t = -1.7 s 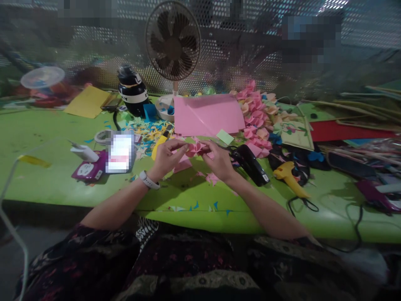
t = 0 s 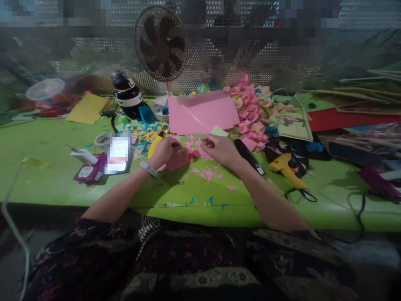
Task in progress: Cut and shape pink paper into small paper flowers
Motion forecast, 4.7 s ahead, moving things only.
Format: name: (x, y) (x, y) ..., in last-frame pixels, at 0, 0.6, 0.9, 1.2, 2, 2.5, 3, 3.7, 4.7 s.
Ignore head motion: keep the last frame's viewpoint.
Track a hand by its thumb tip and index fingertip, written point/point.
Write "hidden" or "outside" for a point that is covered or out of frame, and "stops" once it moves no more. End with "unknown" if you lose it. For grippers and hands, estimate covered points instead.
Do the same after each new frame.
pink paper flower: (192, 153) (192, 150) (193, 154) (191, 155) (194, 145) (192, 143) (190, 140) (188, 145) (189, 147)
left hand: (179, 147)/(181, 150) (191, 151)/(191, 149) (189, 151)/(187, 150) (192, 158)/(185, 157) (188, 147)/(186, 141) (188, 147)/(185, 136) (187, 145)/(182, 134) (182, 147)/(185, 141) (182, 149)/(188, 145)
right hand: (201, 145)/(200, 143) (194, 148)/(193, 147) (197, 153)/(196, 154) (197, 159)/(196, 161) (198, 146)/(200, 148) (196, 144)/(198, 148) (191, 146)/(191, 148) (186, 164)/(186, 164) (281, 174)/(288, 166)

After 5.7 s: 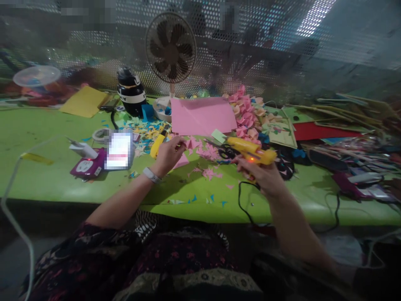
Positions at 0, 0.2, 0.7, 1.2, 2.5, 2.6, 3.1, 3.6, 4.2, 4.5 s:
yellow hot glue gun: (252, 152) (213, 150) stops
right hand: (237, 160)/(237, 159) (205, 160)/(204, 155) (203, 159)/(202, 155) (202, 158)/(200, 152) stops

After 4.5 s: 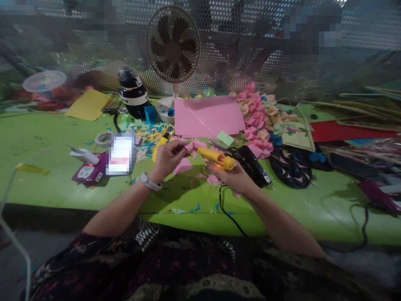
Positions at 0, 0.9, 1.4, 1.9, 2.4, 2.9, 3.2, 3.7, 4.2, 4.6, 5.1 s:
pink paper flower: (194, 146) (189, 144) (191, 146) (191, 146) (192, 147) (192, 148) (194, 151) (204, 174) (203, 175) (204, 174) (206, 172)
yellow hot glue gun: (218, 158) (220, 156) (275, 157) (282, 165) (284, 169) stops
left hand: (190, 147)/(190, 145) (185, 144)/(186, 140) (185, 146)/(187, 140) (184, 147)/(187, 140) (185, 148)/(188, 143) (187, 149)/(189, 144) (186, 152)/(191, 147) (197, 172)/(205, 173) (195, 173)/(206, 174) (199, 170)/(206, 171) (201, 169)/(207, 169)
right hand: (205, 167)/(202, 158) (207, 166)/(205, 158) (261, 167)/(269, 163) (279, 173)/(284, 164) (234, 160)/(230, 162) (217, 170)/(214, 168) (216, 166)/(214, 168) (209, 163)/(208, 166) (206, 165)/(205, 169) (207, 159)/(205, 161) (208, 163)/(202, 161)

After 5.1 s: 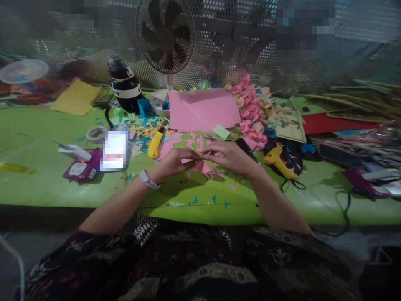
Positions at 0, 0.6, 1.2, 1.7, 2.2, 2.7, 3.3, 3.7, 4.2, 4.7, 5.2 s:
pink paper flower: (202, 166) (203, 165) (203, 165) (203, 164) (202, 158) (198, 151) stops
left hand: (198, 162)/(204, 162) (196, 162)/(204, 162) (196, 162)/(205, 162) (196, 161)/(204, 161) (193, 157)/(200, 154) (192, 151)/(196, 147) stops

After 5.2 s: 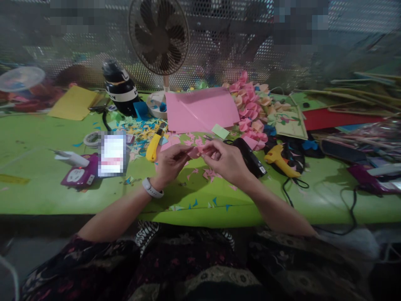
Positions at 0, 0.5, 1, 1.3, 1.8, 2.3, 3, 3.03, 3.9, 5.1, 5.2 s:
pink paper flower: (196, 151) (197, 152) (197, 149) (196, 147) (195, 147) (195, 143) (196, 145) (196, 145) (253, 128) hidden hidden
small pink paper square: hidden hidden (181, 164) (181, 164) (181, 164) (181, 164) (181, 164) (181, 164) (181, 164) (163, 161) (169, 164)
left hand: (191, 154)/(194, 148) (192, 154)/(196, 149) (191, 151)/(192, 148) (190, 148)/(190, 145) (190, 150)/(192, 146) (185, 143)/(189, 140) (194, 150)/(191, 150) (194, 149)/(191, 150) (189, 144)/(187, 146) (163, 122)/(164, 125) (163, 122)/(164, 126)
right hand: (202, 154)/(201, 151) (202, 153)/(203, 150) (204, 151)/(206, 147) (212, 147)/(207, 139) (204, 149)/(200, 152) (204, 144)/(205, 147) (204, 147)/(204, 149) (204, 147)/(204, 149) (251, 121)/(254, 126) (169, 164)/(165, 164) (169, 161)/(169, 161)

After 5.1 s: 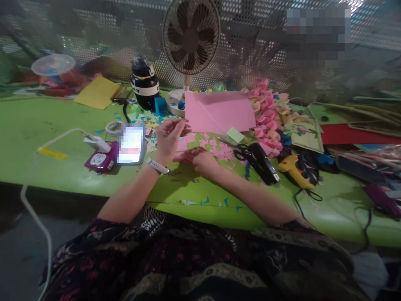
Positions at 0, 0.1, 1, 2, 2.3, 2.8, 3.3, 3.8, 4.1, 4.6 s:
small pink paper square: (180, 156) (186, 160) (210, 144) (207, 146) (208, 146) (208, 145) (213, 145) (210, 141) (211, 143) (215, 140)
left hand: (187, 119)/(186, 122) (187, 119)/(186, 123) (206, 140)/(205, 142) (213, 148)/(215, 146) (213, 148)/(214, 146) (212, 147)/(213, 141) (214, 147)/(208, 149) (211, 142)/(204, 145) (212, 146)/(208, 147) (203, 140)/(200, 142)
right hand: (183, 161)/(179, 160) (184, 157)/(184, 158) (209, 152)/(204, 151) (213, 147)/(217, 147) (212, 148)/(217, 147) (215, 144)/(218, 145) (210, 148)/(209, 151) (215, 143)/(216, 150) (212, 148)/(215, 154) (216, 142)/(219, 150)

